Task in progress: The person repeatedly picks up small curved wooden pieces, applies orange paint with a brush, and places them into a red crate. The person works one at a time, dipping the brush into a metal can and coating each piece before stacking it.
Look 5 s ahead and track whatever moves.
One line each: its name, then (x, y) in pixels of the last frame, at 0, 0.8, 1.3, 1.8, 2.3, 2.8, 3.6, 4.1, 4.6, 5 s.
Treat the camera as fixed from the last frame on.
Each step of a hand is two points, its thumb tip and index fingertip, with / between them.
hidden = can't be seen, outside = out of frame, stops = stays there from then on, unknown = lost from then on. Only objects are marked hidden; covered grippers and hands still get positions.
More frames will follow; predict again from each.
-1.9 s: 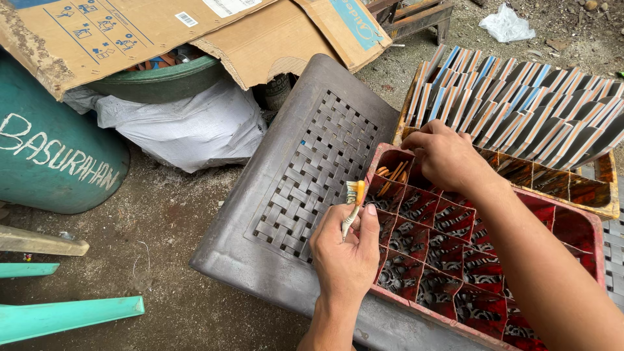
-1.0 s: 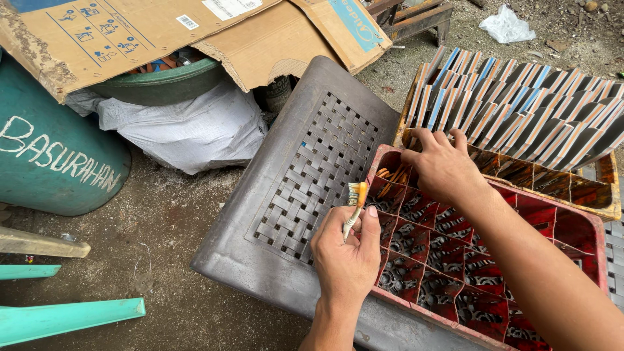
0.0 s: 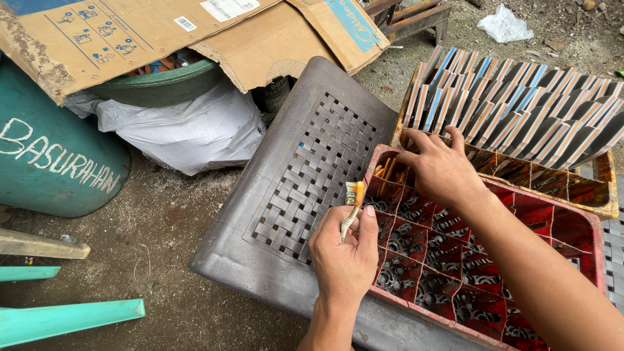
white and blue toothbrush: (352, 214) (354, 213) (354, 212) (354, 212) (354, 213) (357, 214) (383, 234) outside outside outside
left hand: (370, 209)/(363, 222) (373, 210)/(366, 222) (372, 209)/(365, 224) (372, 210)/(364, 223) (373, 209)/(366, 225) (375, 209)/(366, 224) (406, 242)/(425, 249) outside outside outside
right hand: (428, 169)/(399, 154) (408, 163)/(392, 157) (401, 157)/(391, 152) (403, 174)/(390, 165) (408, 175)/(390, 171) (389, 178)/(384, 162) (517, 297)/(503, 236) outside outside outside

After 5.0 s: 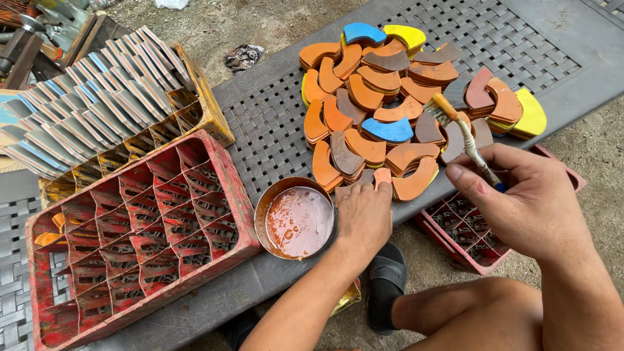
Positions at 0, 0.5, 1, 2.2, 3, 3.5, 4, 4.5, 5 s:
white and blue toothbrush: (467, 139) (405, 173) (315, 185) (291, 215) (351, 201) (344, 194) (350, 234) (339, 249) (314, 236)
curved orange wooden piece: (382, 177) (357, 219) (265, 274) (284, 271) (239, 233) (235, 228) (242, 232) (241, 231) (239, 239)
left hand: (381, 210)/(377, 192) (354, 249)/(349, 226) (251, 276)/(258, 272) (302, 305)/(284, 283) (250, 270)/(236, 252) (246, 264)/(234, 250) (253, 265)/(242, 251) (252, 263)/(241, 246) (235, 269)/(242, 234)
right hand: (460, 178)/(459, 168) (394, 208)/(391, 197) (308, 226)/(312, 228) (285, 258)/(278, 239) (377, 210)/(365, 193) (370, 212)/(353, 199) (374, 244)/(366, 221) (351, 273)/(348, 254) (425, 200)/(410, 201)

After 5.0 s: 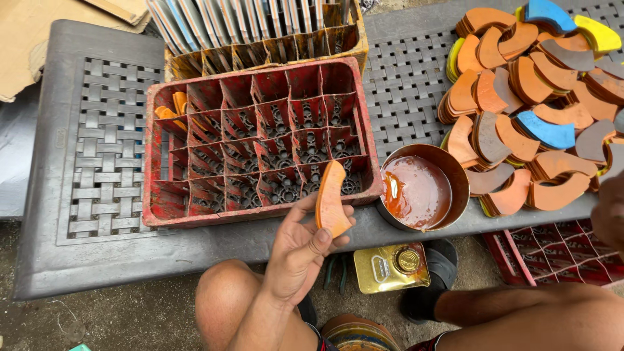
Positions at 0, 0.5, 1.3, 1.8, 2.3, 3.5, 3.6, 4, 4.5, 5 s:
white and blue toothbrush: (402, 215) (382, 193) (382, 194) (411, 153) (405, 184) (422, 155) (407, 195) (417, 173) (420, 188) (424, 165)
curved orange wooden piece: (331, 200) (341, 216) (343, 226) (340, 225) (359, 194) (365, 195) (366, 194) (368, 194) (369, 196) (363, 195)
left hand: (327, 230)/(328, 195) (333, 253)/(341, 204) (334, 266)/(347, 216) (334, 267)/(343, 213) (356, 221)/(340, 168) (354, 226)/(347, 187) (353, 224)/(348, 186) (353, 224)/(351, 190) (350, 224)/(353, 189) (357, 229)/(344, 188)
right hand: (564, 206)/(531, 203) (409, 217)/(397, 194) (411, 215)/(401, 191) (434, 181)/(431, 155) (437, 206)/(429, 181) (446, 181)/(440, 157) (436, 196)/(432, 175) (446, 187)/(442, 168) (446, 196)/(439, 174) (453, 191)/(446, 170)

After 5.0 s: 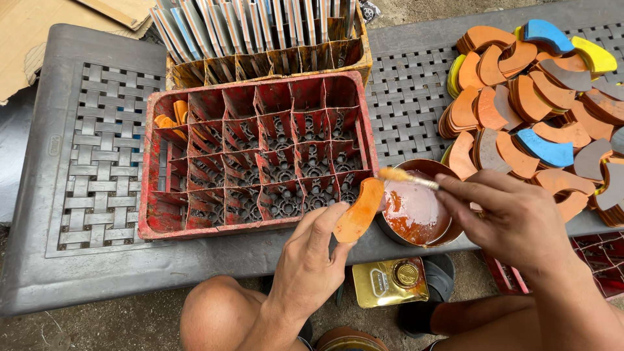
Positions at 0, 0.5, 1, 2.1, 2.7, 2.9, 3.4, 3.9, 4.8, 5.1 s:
white and blue toothbrush: (421, 181) (443, 166) (410, 261) (416, 219) (421, 252) (416, 253) (528, 184) (403, 249) (417, 233) (422, 233)
curved orange wooden piece: (360, 212) (357, 212) (371, 254) (316, 211) (321, 210) (323, 211) (363, 236) (376, 255) (366, 251) (368, 253)
left hand: (353, 245)/(341, 204) (351, 244)/(327, 201) (349, 275)/(338, 194) (327, 230)/(338, 210) (330, 228)/(338, 210) (332, 227)/(341, 210) (365, 251)/(382, 240) (368, 275)/(395, 268) (363, 278)/(389, 261) (365, 282)/(391, 261)
right hand: (449, 208)/(443, 187) (451, 193)/(459, 161) (416, 269)/(420, 253) (428, 226)/(416, 214) (434, 275)/(427, 248) (438, 276)/(431, 263) (536, 220)/(527, 195) (431, 249)/(422, 232) (432, 246)/(430, 227) (437, 245)/(433, 225)

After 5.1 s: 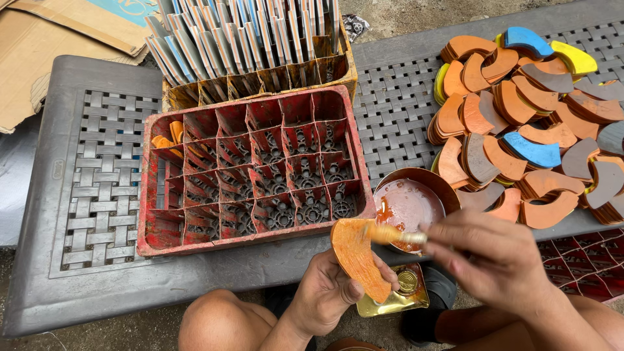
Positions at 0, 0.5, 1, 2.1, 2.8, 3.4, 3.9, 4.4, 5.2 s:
white and blue toothbrush: (409, 237) (413, 215) (403, 207) (413, 219) (402, 245) (447, 216) (475, 196) (442, 206) (507, 182)
curved orange wooden piece: (358, 258) (354, 224) (358, 219) (374, 231) (368, 232) (387, 259) (407, 247) (365, 253) (192, 116)
left hand: (355, 287)/(382, 266) (353, 247)/(338, 220) (357, 246)/(339, 220) (362, 258)/(352, 229) (365, 258)/(352, 229) (384, 290)/(375, 249) (378, 288)/(367, 227) (346, 292)/(341, 254) (190, 118)/(187, 101)
right hand: (425, 248)/(419, 229) (432, 234)/(432, 213) (426, 230)/(424, 210) (432, 233)/(428, 217) (429, 245)/(420, 224) (424, 264)/(400, 229) (458, 245)/(432, 210) (419, 246)/(396, 214) (482, 205)/(460, 196)

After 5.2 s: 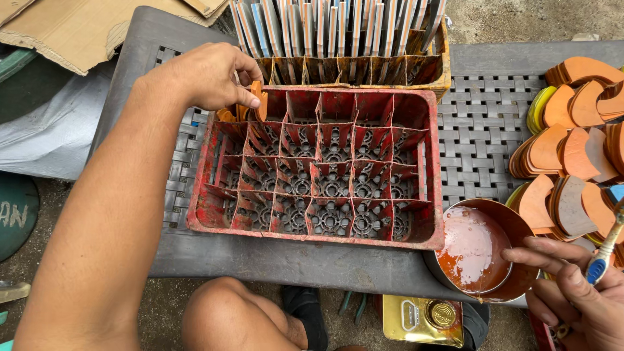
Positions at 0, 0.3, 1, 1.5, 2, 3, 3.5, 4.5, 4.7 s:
white and blue toothbrush: (608, 246) (602, 246) (593, 252) (591, 251) (585, 250) (584, 253) (578, 253) (572, 252) (573, 252)
left hand: (257, 104)/(255, 83) (251, 115)/(253, 96) (253, 107)/(249, 101) (233, 127)/(240, 109) (249, 97)/(250, 95) (248, 111)/(248, 105) (250, 112)/(257, 103) (253, 103)/(255, 95) (254, 104)/(247, 96)
right hand: (568, 264)/(537, 245) (562, 269)/(530, 247) (555, 279)/(524, 255) (554, 280)/(524, 256) (551, 279)/(522, 257) (546, 283)/(519, 263) (541, 283)/(514, 265) (531, 284)/(508, 268) (533, 285)/(509, 270)

